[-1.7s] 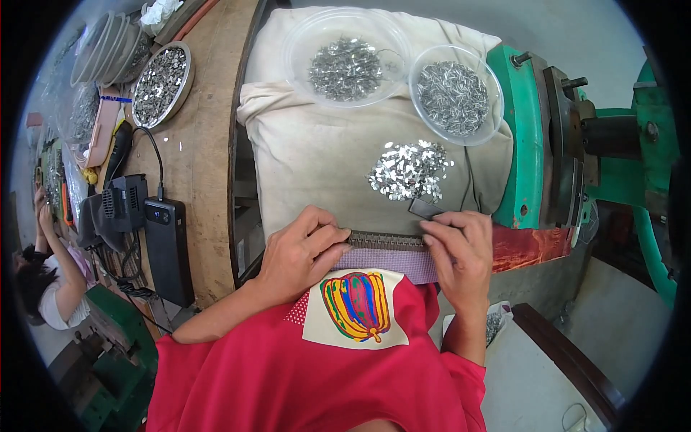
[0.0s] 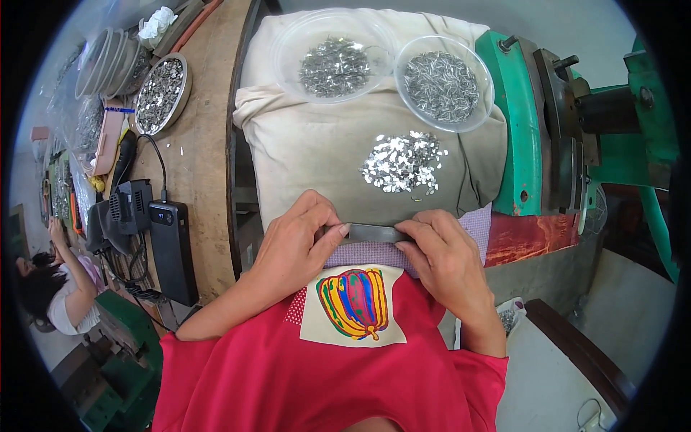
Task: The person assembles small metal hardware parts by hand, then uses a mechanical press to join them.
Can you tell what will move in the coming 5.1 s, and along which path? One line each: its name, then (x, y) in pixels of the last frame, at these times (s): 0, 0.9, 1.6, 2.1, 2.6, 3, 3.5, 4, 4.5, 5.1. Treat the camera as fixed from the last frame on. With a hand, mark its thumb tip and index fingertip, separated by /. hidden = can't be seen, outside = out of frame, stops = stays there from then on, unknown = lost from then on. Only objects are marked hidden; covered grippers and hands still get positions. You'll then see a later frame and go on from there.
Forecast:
slotted metal jig bar: (376, 238) (382, 231) (407, 231) (569, 216) (562, 226) (557, 239) (561, 187) (556, 183) (558, 173) (563, 167)
flat dark metal cover strip: (376, 231) (382, 239) (412, 239) (571, 215) (566, 227) (559, 241) (564, 188) (560, 184) (561, 175) (566, 168)
left hand: (341, 231)/(330, 230) (341, 241)/(331, 234) (357, 234)/(368, 216) (554, 176)/(568, 169) (563, 190)/(568, 182) (558, 199)/(560, 192) (534, 198)/(560, 189) (530, 200)/(562, 190) (530, 204)/(558, 191) (519, 207)/(550, 144)
right hand: (405, 248)/(405, 227) (415, 249)/(426, 228) (433, 257)/(451, 243) (558, 241)/(577, 239) (547, 249)/(563, 245) (542, 257)/(558, 255) (549, 216)/(566, 210) (570, 172)/(565, 167) (572, 171)/(561, 170) (623, 243)/(636, 236)

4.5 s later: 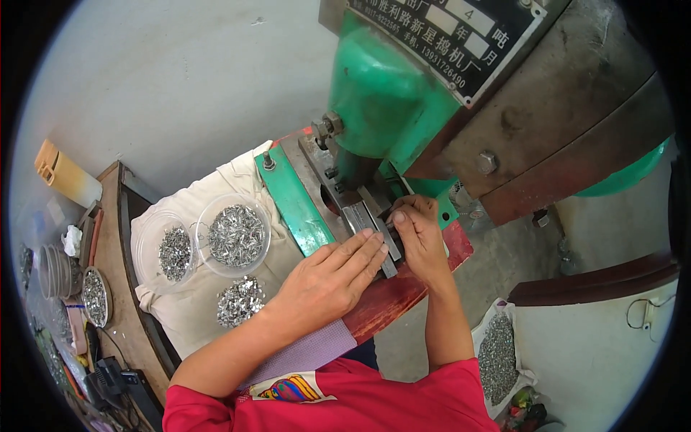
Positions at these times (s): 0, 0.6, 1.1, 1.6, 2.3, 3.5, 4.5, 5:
slotted metal jig bar: (378, 230) (375, 223) (379, 229) (373, 204) (372, 194) (367, 198) (375, 218) (384, 214)
flat dark metal cover strip: (381, 229) (379, 222) (383, 228) (377, 202) (377, 192) (372, 196) (381, 215) (390, 211)
green press handwheel: (621, 167) (621, 167) (630, 160) (631, 169) hidden (528, 170) (614, 167) (559, 167)
left hand: (357, 279)/(379, 249) (356, 283)/(341, 220) (373, 277)/(345, 207) (363, 235)/(333, 173) (363, 218)/(330, 159) (367, 217)/(334, 161) (376, 258)/(342, 195) (384, 253)/(353, 184)
right hand: (393, 216)/(392, 217) (495, 231)/(514, 206) (629, 167)/(623, 151) unknown

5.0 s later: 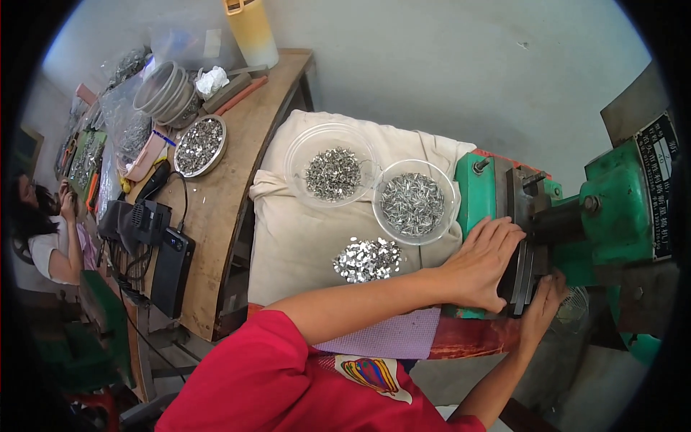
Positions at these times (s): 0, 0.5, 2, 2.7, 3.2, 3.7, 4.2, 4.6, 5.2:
slotted metal jig bar: (523, 272) (523, 274) (413, 209) (367, 144) (365, 176) (355, 315) (342, 297) (320, 283) (300, 278)
flat dark metal cover strip: (528, 273) (529, 275) (422, 202) (372, 135) (392, 258) (426, 331) (417, 327) stops
left hand: (498, 301)/(519, 233) (498, 300)/(521, 234) (393, 173)/(404, 188) (349, 163)/(361, 146) (340, 220)/(356, 193) (334, 324)/(344, 326) (329, 290)/(338, 294) (296, 272)/(313, 279) (275, 267)/(293, 275)
right hand: (547, 278)/(547, 272) (552, 292)/(550, 286) (447, 228)/(436, 226) (382, 139)/(382, 124) (428, 248)/(426, 243) (454, 328)/(454, 325) (392, 347)/(397, 340) (291, 331)/(287, 321) (329, 328)/(323, 322)

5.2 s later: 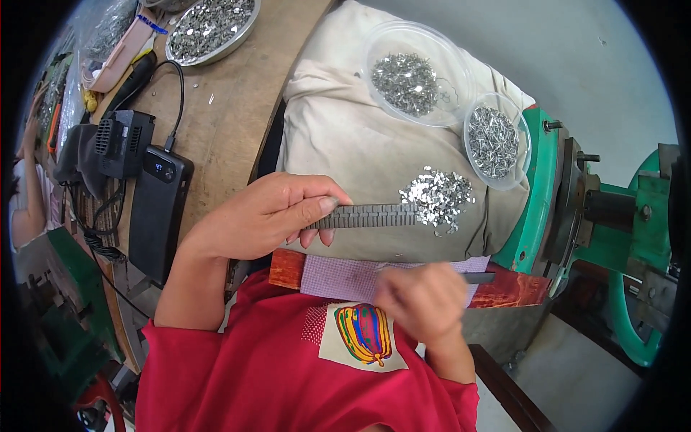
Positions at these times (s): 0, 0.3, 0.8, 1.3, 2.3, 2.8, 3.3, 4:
slotted metal jig bar: (365, 216) (370, 241) (358, 203) (359, 209) (357, 207) (371, 219) (400, 277) (413, 272)
left hand: (332, 201)/(350, 211) (344, 228)/(355, 235) (326, 190)/(338, 199) (323, 192)/(336, 203) (336, 192)/(350, 203) (346, 203)/(357, 215) (385, 272)/(382, 268) (385, 273)/(398, 253)
right hand: (386, 278)/(389, 275) (491, 147)/(499, 139) (404, 262)/(409, 253) (397, 267)/(404, 260) (406, 274)/(410, 267) (536, 195)/(540, 193) (443, 244)/(449, 237) (489, 205)/(496, 198)

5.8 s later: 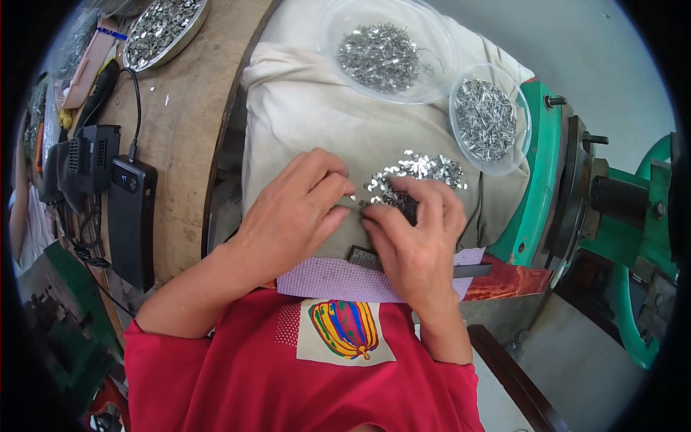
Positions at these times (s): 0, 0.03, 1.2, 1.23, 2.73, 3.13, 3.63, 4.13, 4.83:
slotted metal jig bar: (367, 259) (367, 259) (367, 259) (367, 259) (377, 263) stops
left hand: (337, 213)/(342, 193) (337, 214)/(342, 194) (344, 222)/(349, 209) (345, 222)/(349, 209) (347, 274)/(354, 258) (355, 274)/(359, 259) (339, 223)/(352, 212) (337, 219)/(354, 210) (358, 234)/(363, 223)
right hand: (374, 227)/(374, 211) (378, 227)/(379, 212) (404, 243)/(407, 234) (404, 244)/(406, 235) (384, 229)/(383, 217) (385, 233)/(385, 222) (392, 242)/(384, 228) (385, 261)/(397, 257) (400, 239)/(404, 231)

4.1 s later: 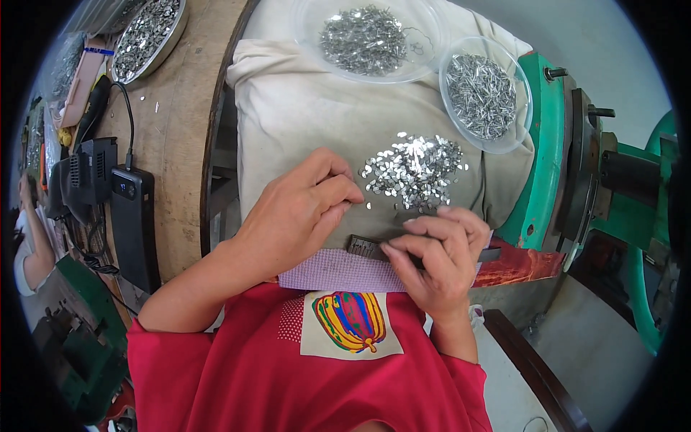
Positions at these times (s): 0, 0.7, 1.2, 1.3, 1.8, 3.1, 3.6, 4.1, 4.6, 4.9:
slotted metal jig bar: (369, 248) (369, 248) (387, 253) (386, 253) (379, 251) stops
left hand: (335, 209)/(351, 199) (357, 224)/(360, 211) (360, 260)/(361, 249) (359, 264)/(360, 250) (357, 267)/(365, 241) (358, 258)/(355, 248) (346, 204)/(355, 187) (349, 218)/(351, 201) (352, 216)/(356, 200) (358, 213)/(358, 201)
right hand: (387, 250)/(399, 245) (402, 226)/(405, 217) (393, 223)/(397, 213) (394, 222)/(397, 213) (389, 263)/(393, 256) (388, 258)/(391, 248) (395, 201)/(397, 192) (392, 204)/(397, 194) (407, 221)/(411, 212) (398, 206)/(401, 194)

